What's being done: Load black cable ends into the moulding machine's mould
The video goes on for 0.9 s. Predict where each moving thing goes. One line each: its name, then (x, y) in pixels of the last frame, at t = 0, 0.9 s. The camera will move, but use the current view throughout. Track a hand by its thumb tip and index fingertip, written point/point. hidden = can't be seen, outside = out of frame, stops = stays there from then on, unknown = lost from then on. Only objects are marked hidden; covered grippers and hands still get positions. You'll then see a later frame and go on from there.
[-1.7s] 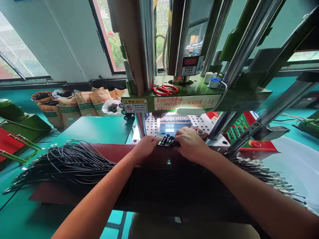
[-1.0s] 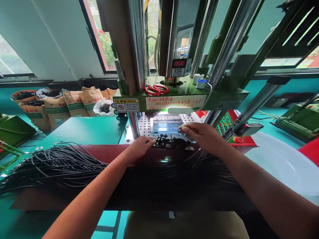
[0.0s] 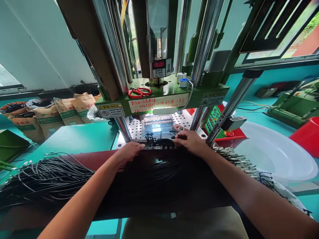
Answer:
right hand: (174, 140)/(176, 142) (168, 144)/(169, 144)

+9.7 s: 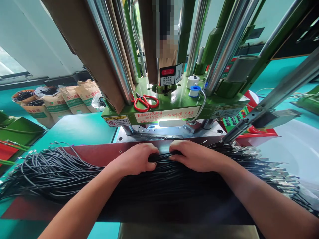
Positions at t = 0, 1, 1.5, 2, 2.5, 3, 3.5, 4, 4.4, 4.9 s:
bunch of black cables with metal plugs: (163, 157) (189, 170) (186, 170) (195, 169) (192, 170) (188, 167) (160, 157) (152, 155) (168, 153) (169, 159)
left hand: (154, 165)/(160, 158) (202, 191)/(196, 193) (195, 175)/(198, 178) (212, 184)/(208, 189) (195, 174)/(201, 175) (193, 166)/(201, 171) (166, 150)/(166, 151) (159, 152)/(160, 151) (176, 152)/(180, 140) (174, 148)/(175, 150)
right hand: (170, 157)/(172, 158) (188, 151)/(182, 156) (194, 147)/(173, 139) (184, 153)/(180, 145) (183, 141)/(175, 143) (176, 157)/(167, 156) (170, 141)/(168, 133) (181, 192)/(174, 164) (184, 155)/(174, 145) (168, 147)/(169, 146)

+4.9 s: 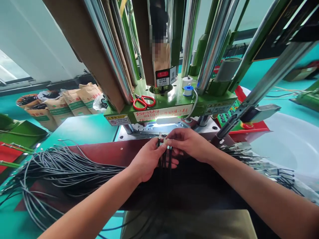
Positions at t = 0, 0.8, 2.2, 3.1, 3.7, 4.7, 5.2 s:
slotted metal jig bar: (156, 135) (159, 135) (171, 136) (167, 135) stops
bunch of black cables with metal plugs: (165, 153) (160, 151) (163, 150) (162, 151) (161, 152) (158, 154) (160, 153)
left hand: (169, 143)/(171, 145) (167, 148)/(167, 148) (175, 146)/(172, 152) (174, 146)/(174, 152) (172, 145)/(170, 152) (163, 141)/(162, 147) (169, 143)/(165, 150)
right hand: (164, 141)/(166, 142) (170, 137)/(169, 133) (169, 130)/(172, 141) (168, 135)/(171, 144) (170, 135)/(172, 146) (171, 137)/(176, 146) (171, 137)/(176, 146)

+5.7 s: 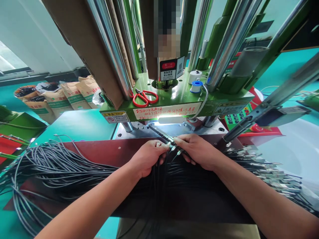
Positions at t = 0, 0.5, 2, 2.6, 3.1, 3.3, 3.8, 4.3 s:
left hand: (173, 146)/(166, 154) (159, 146)/(161, 143) (157, 139)/(152, 146) (160, 140)/(159, 145) (161, 141)/(159, 145) (158, 140)/(157, 145) (156, 138)/(155, 141) (155, 138)/(155, 141)
right hand: (172, 140)/(176, 151) (173, 140)/(180, 150) (174, 139)/(182, 151) (174, 140)/(181, 151) (173, 141)/(178, 154) (173, 140)/(180, 153) (174, 139)/(183, 151) (172, 141)/(182, 153)

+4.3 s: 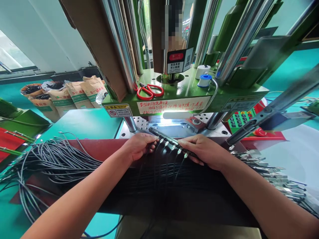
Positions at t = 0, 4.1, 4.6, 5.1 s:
slotted metal jig bar: (172, 143) (164, 138) stops
right hand: (177, 141)/(186, 154) outside (186, 110)/(183, 111) (187, 119)/(185, 118)

